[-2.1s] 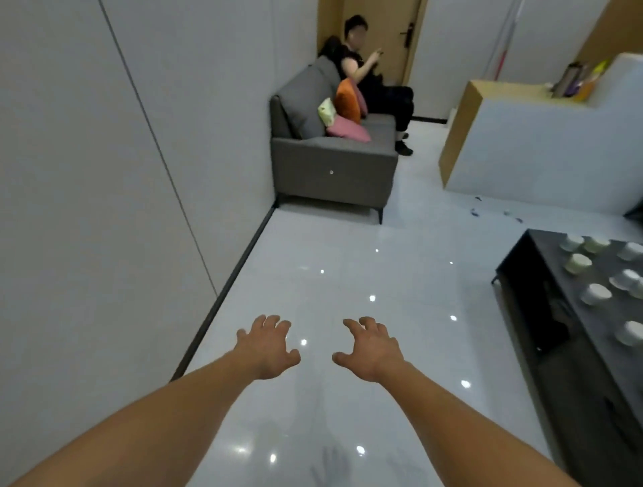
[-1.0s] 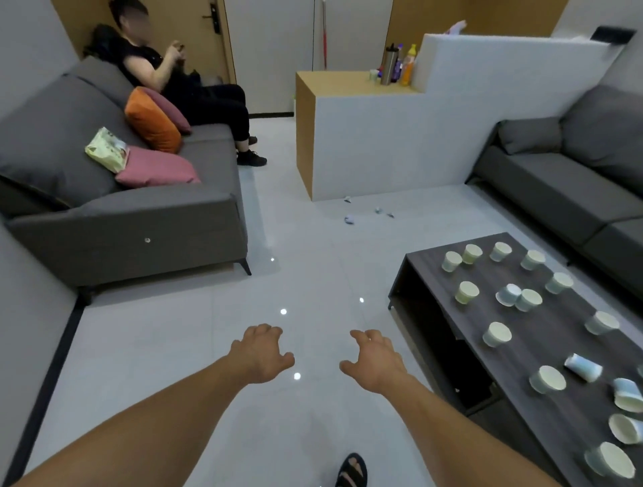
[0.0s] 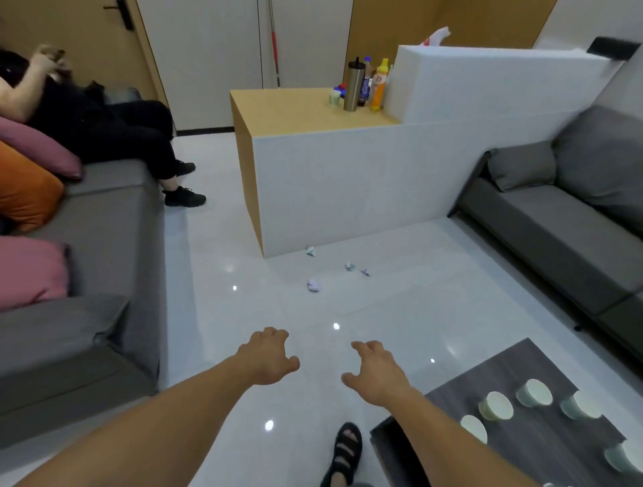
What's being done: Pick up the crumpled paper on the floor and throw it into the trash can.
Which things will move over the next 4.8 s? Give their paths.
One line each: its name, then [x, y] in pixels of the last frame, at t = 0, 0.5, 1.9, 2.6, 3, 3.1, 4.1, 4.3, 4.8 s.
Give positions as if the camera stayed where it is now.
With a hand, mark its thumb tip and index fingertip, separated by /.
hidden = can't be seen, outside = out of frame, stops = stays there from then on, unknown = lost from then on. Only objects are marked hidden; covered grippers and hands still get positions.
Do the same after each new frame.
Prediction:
large crumpled lilac paper: [313, 286] [313, 286] [313, 286] [303, 280] [302, 292] [299, 292] [264, 236] [274, 243] [308, 380]
crumpled blue and white paper wedge: [310, 251] [310, 251] [310, 251] [310, 251] [312, 257] [310, 262] [273, 219] [275, 225] [271, 329]
left hand: [298, 357]/[283, 331] [318, 236]/[302, 228] [301, 279]/[292, 285] [305, 270]/[302, 273] [305, 282]/[301, 286] [301, 282]/[297, 286] [271, 221]/[268, 227] [280, 228]/[279, 235] [313, 357]/[313, 371]
right hand: [343, 373]/[354, 340] [351, 247]/[355, 232] [314, 284]/[308, 275] [313, 269]/[304, 260] [312, 259]/[310, 256] [311, 263]/[308, 261] [274, 217]/[263, 224] [275, 224]/[263, 233] [270, 325]/[258, 348]

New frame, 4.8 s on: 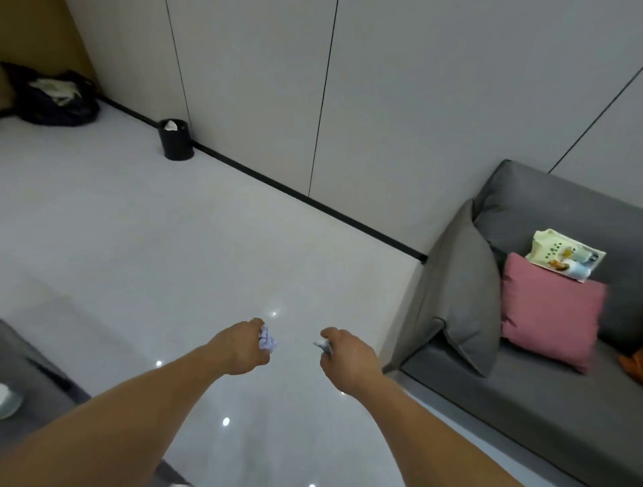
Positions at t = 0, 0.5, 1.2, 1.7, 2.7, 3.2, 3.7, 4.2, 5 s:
large crumpled lilac paper: [266, 339] [230, 224] [164, 147] [143, 111] [123, 61] [138, 56] [151, 86] [168, 122] hidden
crumpled blue and white paper wedge: [323, 345] [270, 221] [197, 139] [172, 107] [136, 55] [146, 45] [156, 72] [171, 109] hidden
left hand: [271, 347]/[265, 340] [235, 222]/[227, 222] [166, 142]/[162, 143] [144, 103]/[140, 107] [122, 55]/[119, 58] [137, 49]/[135, 52] [147, 78]/[148, 81] [165, 116]/[164, 116] [158, 62]/[163, 64]
right hand: [327, 349]/[321, 330] [273, 230]/[268, 222] [203, 149]/[199, 147] [177, 118]/[174, 117] [142, 65]/[141, 65] [150, 54]/[150, 55] [158, 80]/[160, 82] [171, 116]/[177, 116] [162, 69]/[172, 71]

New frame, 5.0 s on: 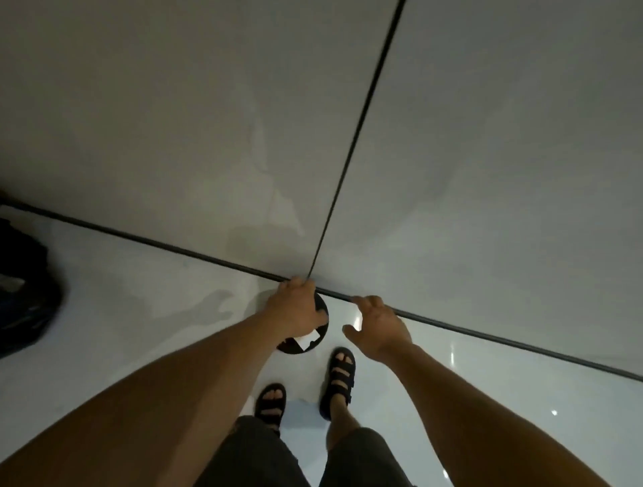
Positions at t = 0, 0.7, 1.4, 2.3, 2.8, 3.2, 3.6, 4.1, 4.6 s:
left hand: [326, 312]/[314, 280] outside outside unknown
right hand: [343, 323]/[352, 292] outside outside unknown

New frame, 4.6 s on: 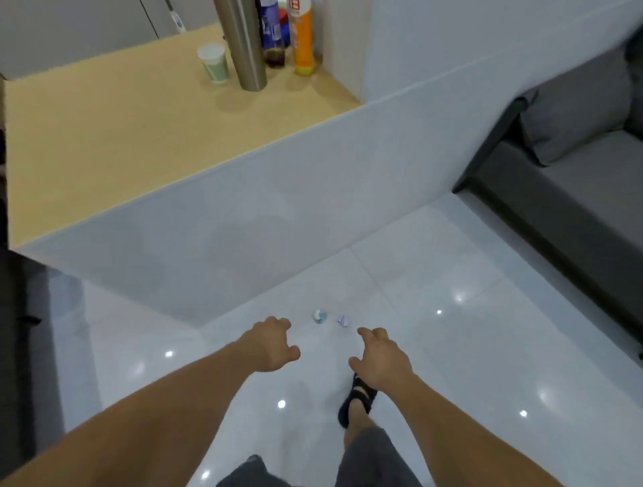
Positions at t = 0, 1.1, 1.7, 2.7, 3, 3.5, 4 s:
small crumpled lilac paper: [344, 321] [332, 323] [291, 339] [215, 365] [160, 447] outside hidden
crumpled blue and white paper ball: [320, 315] [320, 315] [318, 315] [255, 333] [210, 382] outside hidden
left hand: [298, 348]/[287, 321] [320, 338]/[312, 322] [294, 338]/[290, 341] [212, 363]/[215, 363] [157, 446]/[161, 444] outside unknown
right hand: [351, 358]/[361, 323] [327, 326]/[330, 321] [317, 321]/[313, 305] [249, 334]/[245, 327] [199, 386]/[188, 381] outside unknown

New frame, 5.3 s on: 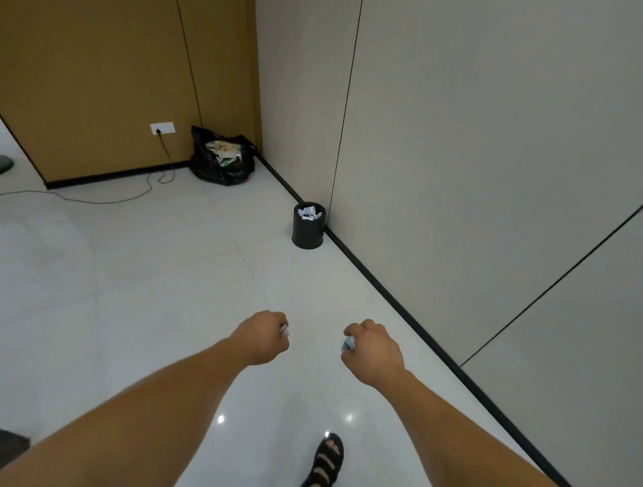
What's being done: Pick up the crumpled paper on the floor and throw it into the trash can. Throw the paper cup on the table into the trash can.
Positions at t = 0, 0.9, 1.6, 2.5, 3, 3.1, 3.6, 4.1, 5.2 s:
small crumpled lilac paper: [284, 329] [271, 175] [302, 140] [307, 198] [302, 187] [302, 187] hidden hidden hidden
crumpled blue and white paper ball: [349, 343] [306, 188] [320, 150] [314, 198] [310, 185] [310, 185] hidden hidden hidden
left hand: [284, 331]/[284, 332] [271, 174]/[271, 177] [302, 139]/[301, 141] [309, 196]/[306, 198] [304, 185]/[297, 183] [303, 177]/[295, 176] [280, 152]/[265, 152] [240, 180]/[217, 188] [77, 278]/[41, 313]
right hand: [347, 343]/[346, 326] [304, 187]/[304, 184] [318, 150]/[319, 149] [313, 199]/[314, 199] [313, 190]/[313, 187] [311, 183]/[310, 179] [288, 156]/[281, 153] [246, 171]/[226, 169] [73, 261]/[28, 271]

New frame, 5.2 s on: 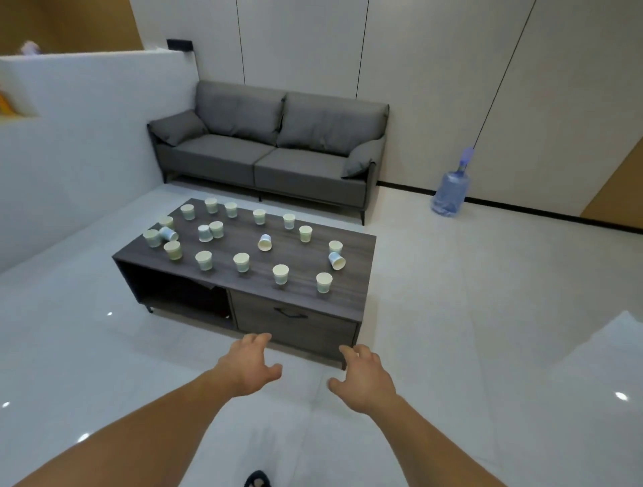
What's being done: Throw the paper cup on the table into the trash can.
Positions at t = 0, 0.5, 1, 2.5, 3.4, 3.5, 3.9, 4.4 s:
paper cup: [323, 282] [323, 282] [323, 282] [229, 336] [167, 333] [172, 344] outside outside
paper cup: [280, 274] [280, 274] [280, 274] [278, 279] [191, 296] [195, 303] [246, 424] outside
left hand: [281, 364]/[266, 332] [279, 273]/[269, 259] [299, 255]/[291, 247] [233, 317]/[215, 318] [187, 319]/[144, 326] [194, 330]/[148, 342] [292, 485]/outside unknown
right hand: [329, 376]/[342, 342] [313, 287]/[326, 273] [321, 266]/[324, 255] [276, 285]/[275, 274] [197, 305]/[169, 301] [203, 312]/[172, 312] [260, 431]/[211, 462] outside

